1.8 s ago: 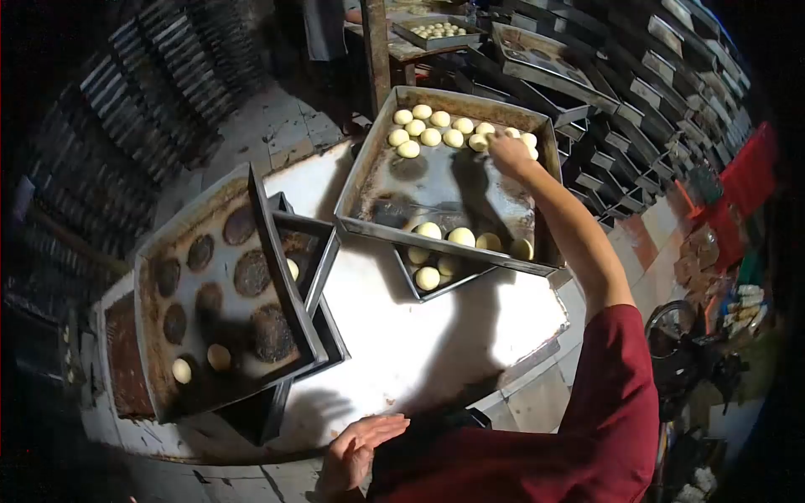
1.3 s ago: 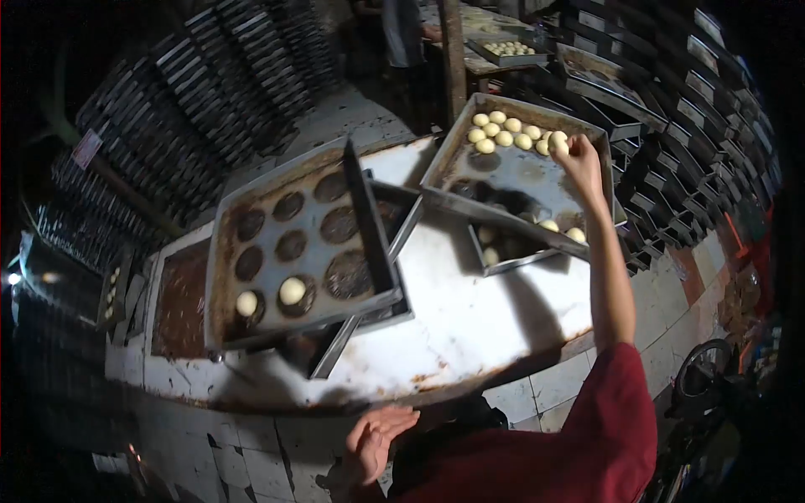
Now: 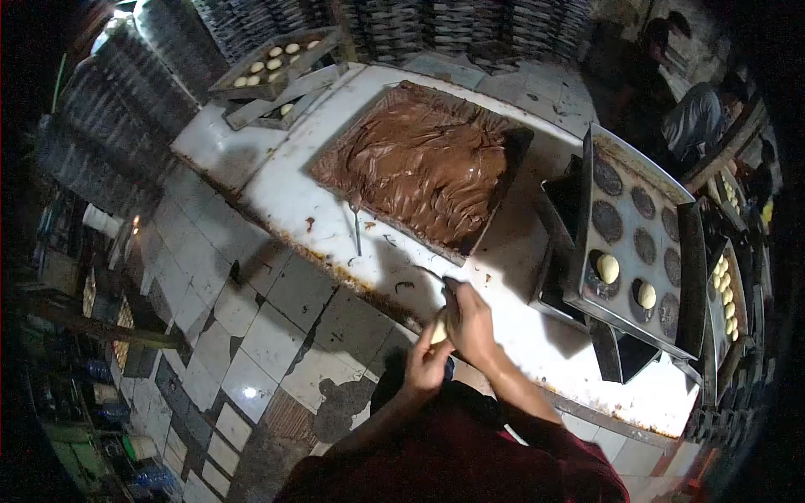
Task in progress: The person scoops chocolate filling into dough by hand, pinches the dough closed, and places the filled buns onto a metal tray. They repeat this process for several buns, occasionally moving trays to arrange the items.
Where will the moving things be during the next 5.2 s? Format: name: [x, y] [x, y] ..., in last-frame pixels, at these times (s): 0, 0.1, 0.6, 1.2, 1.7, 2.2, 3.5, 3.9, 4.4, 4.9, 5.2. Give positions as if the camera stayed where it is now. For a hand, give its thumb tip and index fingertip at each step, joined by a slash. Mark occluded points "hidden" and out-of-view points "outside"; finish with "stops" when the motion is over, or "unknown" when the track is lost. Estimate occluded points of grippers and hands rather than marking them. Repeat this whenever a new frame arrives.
metal spoon: [435, 274] [434, 239] [415, 227] [464, 255] [470, 285] stops
pale dough ball: [439, 329] [443, 309] [393, 244] [409, 258] [431, 334] [463, 434] [652, 403] [698, 383] [673, 315] stops
left hand: [445, 341]/[434, 316] [444, 319]/[440, 284] [368, 227]/[385, 221] [388, 250]/[383, 220] [420, 347]/[426, 325] [455, 465]/[463, 448] [671, 420]/[674, 411] [673, 409]/[678, 400] [661, 410]/[665, 391] [681, 411]/[680, 407] [660, 411]/[655, 406]
right hand: [451, 298]/[451, 288] [444, 249]/[442, 236] [413, 234]/[406, 217] [454, 273]/[457, 259] [440, 357]/[445, 351] [466, 455]/[473, 446] [671, 414]/[678, 409] [696, 380]/[723, 370] [721, 286]/[717, 292] [749, 282]/[746, 281] [733, 323]/[733, 317]

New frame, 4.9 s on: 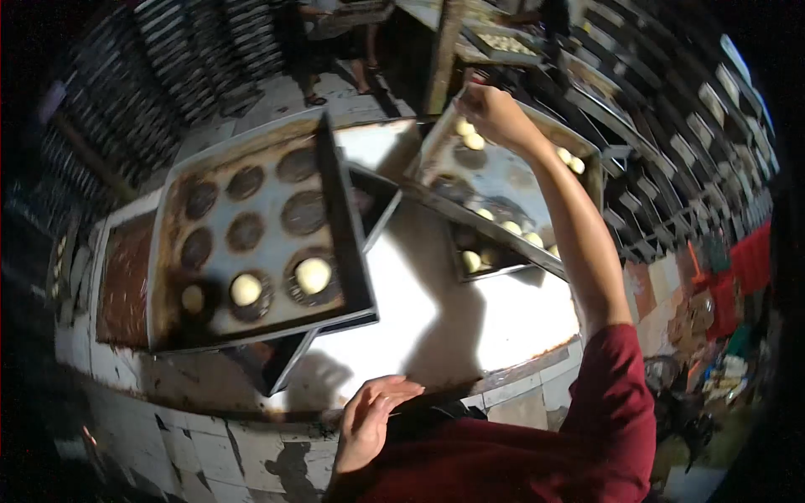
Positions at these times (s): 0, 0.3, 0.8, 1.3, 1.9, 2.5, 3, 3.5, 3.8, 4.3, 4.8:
metal spoon: [175, 362] [175, 362] [175, 362] [175, 362] [140, 369] [133, 345] [163, 345] [178, 360] stops
pale dough ball: hidden [554, 166] [409, 401] outside [167, 411] [133, 355] [85, 352] [142, 409] [152, 436] [189, 500] outside
left hand: [387, 400]/[407, 383] [370, 403]/[381, 389] [331, 471]/[356, 443] outside [174, 417]/[167, 405] [136, 358]/[136, 351] [88, 367]/[86, 356] [145, 409]/[142, 395] [153, 440]/[149, 427] outside/[190, 496] outside
right hand: [458, 104]/[463, 107] [553, 159]/[549, 152] [408, 410]/[421, 400] [220, 474]/[229, 475] [149, 383]/[135, 375] [125, 349]/[123, 335] [160, 371]/[146, 350] [133, 392]/[141, 399] [162, 441]/[158, 436] [195, 498]/[194, 491] outside

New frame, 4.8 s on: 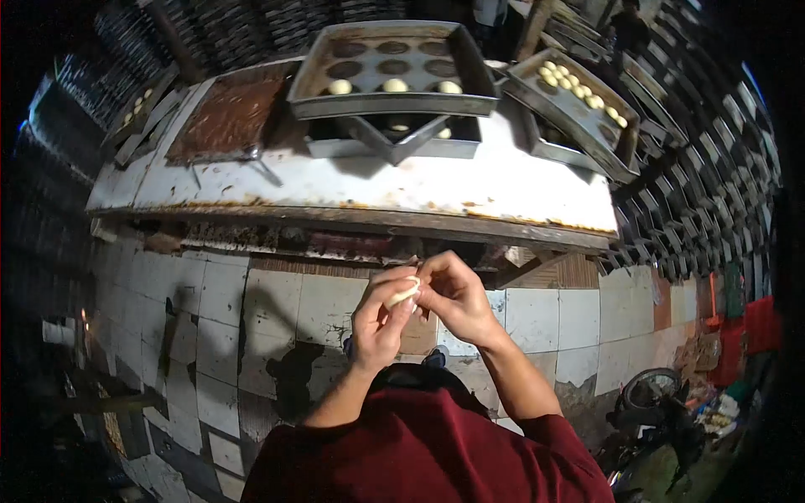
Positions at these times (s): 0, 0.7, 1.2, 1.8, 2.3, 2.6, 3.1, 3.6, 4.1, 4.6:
metal spoon: [265, 167] [265, 167] [265, 167] [265, 167] [265, 167] [265, 167] [265, 167] [265, 167] [260, 155] [230, 142]
pale dough ball: [404, 293] [335, 213] [287, 130] [344, 69] stops
pale dough ball: [550, 78] [550, 78] [550, 78] [550, 78] [550, 78] [550, 78] [547, 38] [269, 281] [227, 224] [205, 177]
left hand: [406, 299]/[411, 282] [322, 210]/[337, 200] [276, 132]/[290, 124] [287, 133]/[325, 125] [361, 116]/[391, 117] [417, 169]/[431, 167] [427, 157]/[440, 168] [287, 296]/[290, 282] [232, 221]/[233, 221] [197, 180]/[209, 179]
right hand: [416, 288]/[420, 283] [343, 244]/[342, 228] [298, 143]/[292, 129] [344, 69]/[349, 65] [342, 26]/[350, 26] [530, 65]/[530, 56] [549, 39]/[553, 40] [256, 251]/[253, 237] [250, 162]/[252, 152] [221, 141]/[224, 140]

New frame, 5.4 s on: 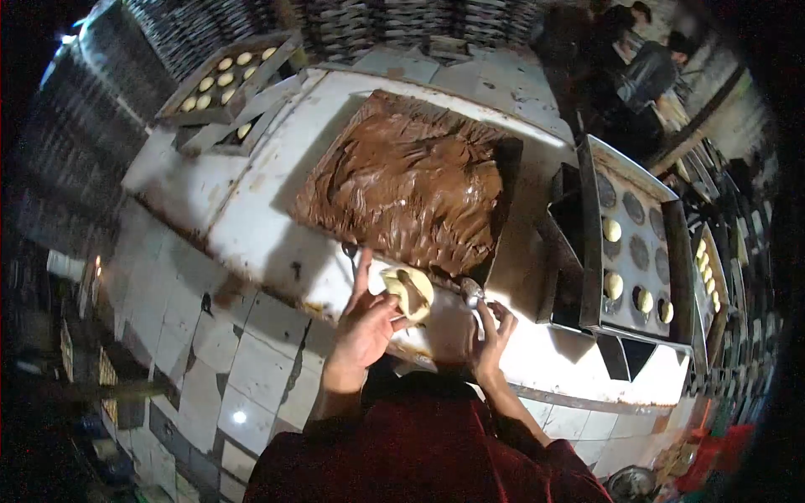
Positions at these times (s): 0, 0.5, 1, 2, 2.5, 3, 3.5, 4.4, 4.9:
metal spoon: [474, 297] [477, 318] stops
pale dough ball: [407, 292] [461, 388] [493, 462] [649, 439] [645, 437] [610, 393] [651, 359] [641, 249] [640, 250]
left hand: [393, 299]/[373, 252] [454, 389]/[460, 368] [490, 466]/[491, 451] [657, 444]/[663, 438] [654, 450]/[662, 441] [618, 395]/[623, 381] [663, 350]/[673, 335] [679, 418]/[688, 390] [641, 433]/[635, 417]
right hand: [484, 319]/[485, 299] [476, 407]/[478, 395] [509, 477]/[515, 469] [659, 440]/[662, 434] [653, 440]/[654, 431] [618, 406]/[634, 395] [648, 380]/[664, 371] [652, 261]/[644, 233] [700, 251]/[703, 242]

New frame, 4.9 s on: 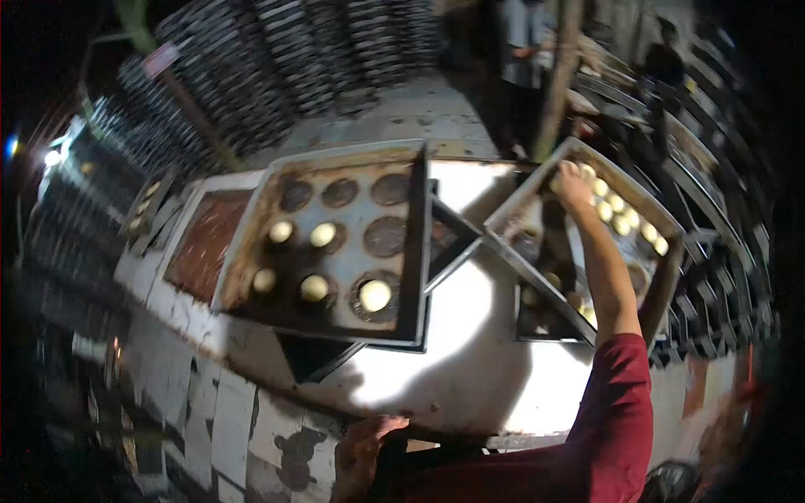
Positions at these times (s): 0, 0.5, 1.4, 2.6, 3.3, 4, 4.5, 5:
metal spoon: [228, 328] [228, 328] [221, 312] [200, 310] [237, 321] stops
pale dough ball: [561, 184] [424, 333] [204, 391] [178, 300] [188, 374] [235, 444] [326, 491] [283, 457]
left hand: [355, 466]/[379, 445] [290, 470]/[302, 448] [196, 392]/[197, 384] [160, 299]/[168, 293] [178, 373]/[181, 360] [214, 445]/[218, 436] [302, 499]/[305, 494] [271, 482]/[265, 474]
right hand: [564, 181]/[566, 166] [418, 362]/[417, 357] [219, 311]/[217, 316] [197, 316]/[184, 301] [171, 369]/[172, 365] [215, 456]/[214, 448] outside [270, 471]/[273, 469]

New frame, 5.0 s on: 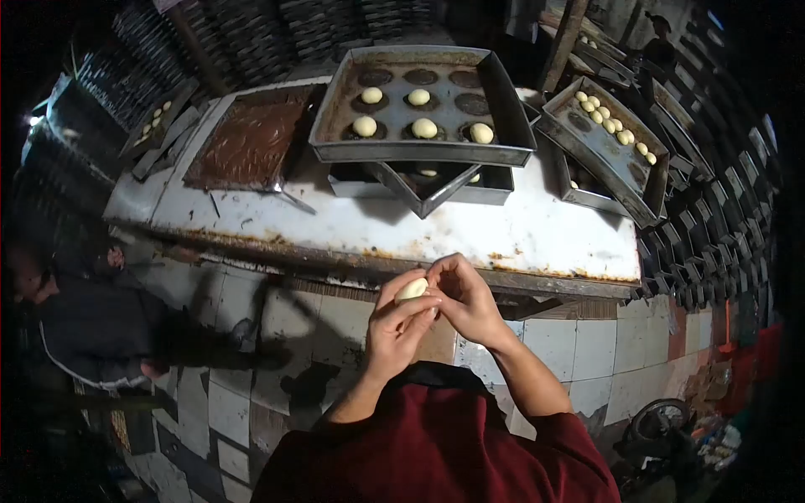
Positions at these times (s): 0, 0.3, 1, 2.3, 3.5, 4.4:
metal spoon: [293, 199] [293, 199] [293, 199] [293, 199] [293, 199] [270, 161]
pale dough ball: [413, 290] [407, 261] [465, 222] [472, 99] stops
pale dough ball: hidden hidden hidden hidden [341, 357] [265, 197]
left hand: [425, 307]/[427, 287] [397, 258]/[400, 247] [486, 194]/[485, 180] [471, 187]/[488, 187] [350, 360]/[342, 331] [265, 206]/[264, 189]
right hand: [429, 285]/[430, 284] [406, 268]/[413, 259] [501, 217]/[501, 203] [532, 53]/[535, 51] [327, 328]/[320, 318] [269, 161]/[264, 156]

